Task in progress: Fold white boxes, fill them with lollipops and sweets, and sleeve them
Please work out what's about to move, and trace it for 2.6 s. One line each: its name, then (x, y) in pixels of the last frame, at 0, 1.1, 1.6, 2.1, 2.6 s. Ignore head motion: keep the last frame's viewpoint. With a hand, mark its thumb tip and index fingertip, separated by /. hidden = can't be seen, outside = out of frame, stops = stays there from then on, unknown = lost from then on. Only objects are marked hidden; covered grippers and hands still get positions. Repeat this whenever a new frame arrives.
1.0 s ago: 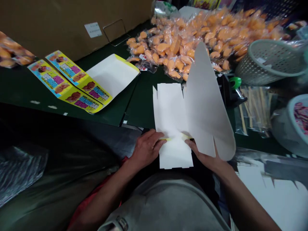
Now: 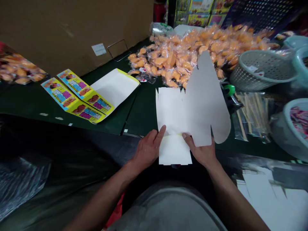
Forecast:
white and yellow folding box: (185, 119) (187, 112) (186, 111) (184, 111) (181, 112)
left hand: (158, 140)/(165, 128) (165, 131)/(162, 139) (176, 138)/(179, 132) (180, 140)/(186, 137) (177, 141)/(188, 136)
right hand: (185, 135)/(187, 133) (190, 134)/(190, 130) (188, 131)/(189, 132) (188, 137)/(188, 132) (192, 140)/(190, 138)

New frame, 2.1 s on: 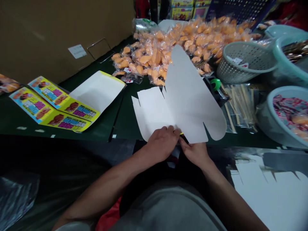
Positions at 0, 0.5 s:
right hand: (178, 136)/(178, 131) (182, 139)/(180, 137)

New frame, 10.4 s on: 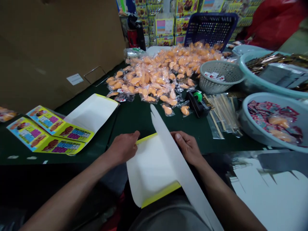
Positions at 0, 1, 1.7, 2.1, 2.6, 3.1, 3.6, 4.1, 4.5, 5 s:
white and yellow folding box: (161, 164) (136, 134) (152, 120) (151, 121) (147, 118) (136, 123) stops
wrapped orange lollipop: (167, 110) hidden (141, 133) (143, 134) (145, 129) (134, 130) (132, 132) stops
wrapped orange lollipop: hidden hidden hidden hidden hidden (170, 102) (176, 118) (170, 128) stops
left hand: (133, 144)/(137, 139) (112, 152)/(113, 150) (129, 143)/(129, 139) (129, 143)/(129, 138) (153, 152)/(151, 131) (143, 149)/(140, 132) (145, 151)/(141, 134) (149, 149)/(143, 139) (152, 148)/(146, 137) (158, 148)/(158, 127)
right hand: (177, 135)/(170, 135) (173, 116)/(173, 118) (152, 128)/(154, 131) (159, 129)/(158, 132) (159, 131)/(153, 130) (172, 105)/(175, 103) (184, 113)/(184, 111) (160, 130)/(160, 130) (162, 133)/(162, 131) (161, 130)/(162, 133)

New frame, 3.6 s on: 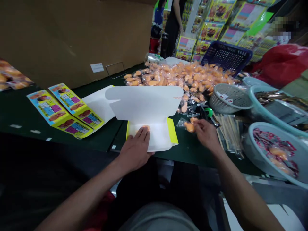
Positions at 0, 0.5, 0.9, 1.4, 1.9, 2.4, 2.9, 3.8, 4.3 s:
white and yellow folding box: (149, 121) (149, 121) (148, 121) (148, 120) (149, 118) (151, 119) (153, 118) (157, 114) (153, 118)
wrapped orange lollipop: (189, 126) (186, 133) (186, 133) (186, 133) (187, 133) (169, 131) (140, 136) (146, 136) hidden
left hand: (151, 150)/(151, 133) (157, 149)/(152, 138) (159, 149)/(155, 137) (166, 150)/(169, 131) (167, 146)/(170, 130) (166, 145)/(169, 136) unknown
right hand: (196, 123)/(195, 122) (172, 133)/(170, 134) (171, 137)/(170, 135) (170, 134)/(171, 137) (188, 137)/(188, 131) (178, 133)/(175, 129) (142, 124)/(152, 130) (156, 128)/(163, 135) (174, 133)/(175, 131)

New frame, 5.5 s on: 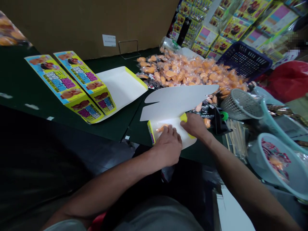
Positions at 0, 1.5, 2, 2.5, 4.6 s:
white and yellow folding box: (169, 118) (187, 115) (181, 117) (178, 116) (178, 99)
wrapped wooden stick: hidden (236, 169) (183, 129) (169, 130) (164, 114)
left hand: (180, 152)/(177, 135) (170, 143)/(179, 131) (167, 151)/(170, 141) (165, 148)/(170, 143) unknown
right hand: (184, 121)/(187, 120) (253, 191)/(252, 187) (207, 129)/(203, 128) (183, 121)/(181, 123) (233, 109)/(231, 106)

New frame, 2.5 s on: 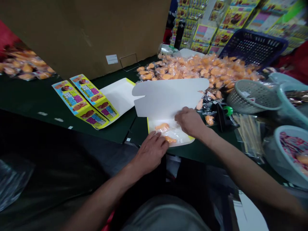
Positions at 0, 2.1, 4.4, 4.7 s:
white and yellow folding box: (168, 116) (167, 100) stops
wrapped wooden stick: (168, 130) (160, 115) stops
small red and white sachet: hidden (239, 102) (228, 134) (206, 144)
small foil tray: hidden hidden outside (228, 138)
right hand: (181, 121)/(179, 123) (238, 103)/(237, 100) outside (240, 154)/(231, 151)

